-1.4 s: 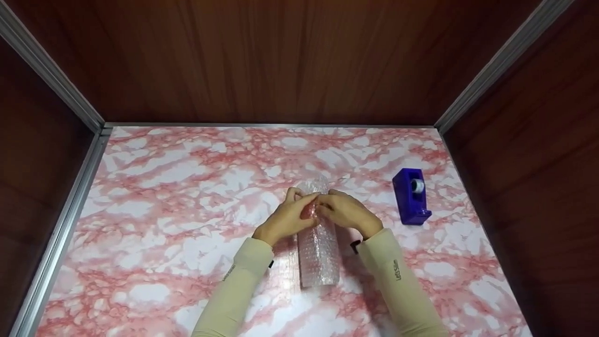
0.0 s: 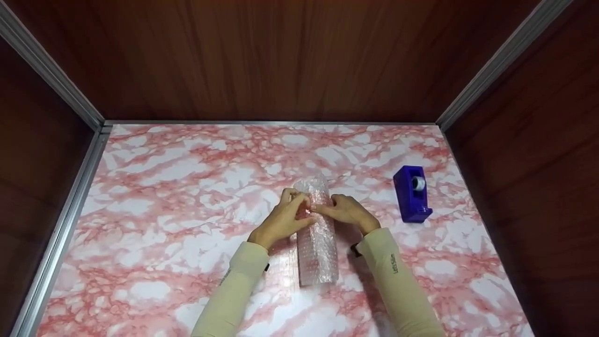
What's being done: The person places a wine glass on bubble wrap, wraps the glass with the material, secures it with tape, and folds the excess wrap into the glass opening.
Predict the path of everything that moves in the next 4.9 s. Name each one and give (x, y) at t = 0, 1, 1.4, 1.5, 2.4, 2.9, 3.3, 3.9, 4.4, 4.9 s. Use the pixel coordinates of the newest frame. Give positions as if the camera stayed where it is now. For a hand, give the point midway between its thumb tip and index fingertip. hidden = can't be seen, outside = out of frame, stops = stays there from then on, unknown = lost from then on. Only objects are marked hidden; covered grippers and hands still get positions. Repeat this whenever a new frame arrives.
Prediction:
bubble-wrapped red wine glass: (316, 234) (316, 232) (316, 230) (316, 226) (324, 210) (324, 212) (324, 215) (325, 217) (324, 219) (322, 221)
left hand: (317, 209) (307, 201) (309, 198) (309, 193) (316, 199) (318, 203) (319, 205) (319, 208) (322, 217) (324, 218)
right hand: (325, 204) (328, 207) (326, 202) (328, 198) (337, 203) (338, 206) (338, 208) (348, 211) (342, 216) (337, 220)

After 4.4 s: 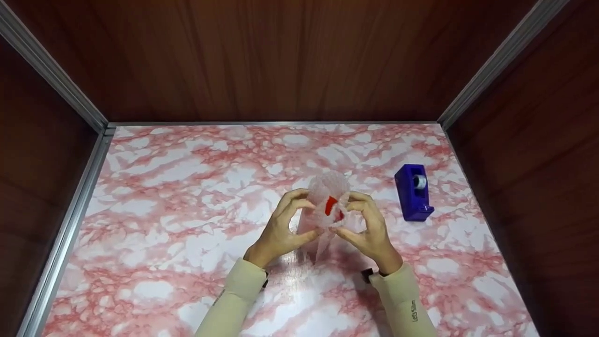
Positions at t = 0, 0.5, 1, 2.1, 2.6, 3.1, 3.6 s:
right hand: (342, 215) (338, 218) (335, 227) (334, 227) (336, 222) (332, 219) unknown

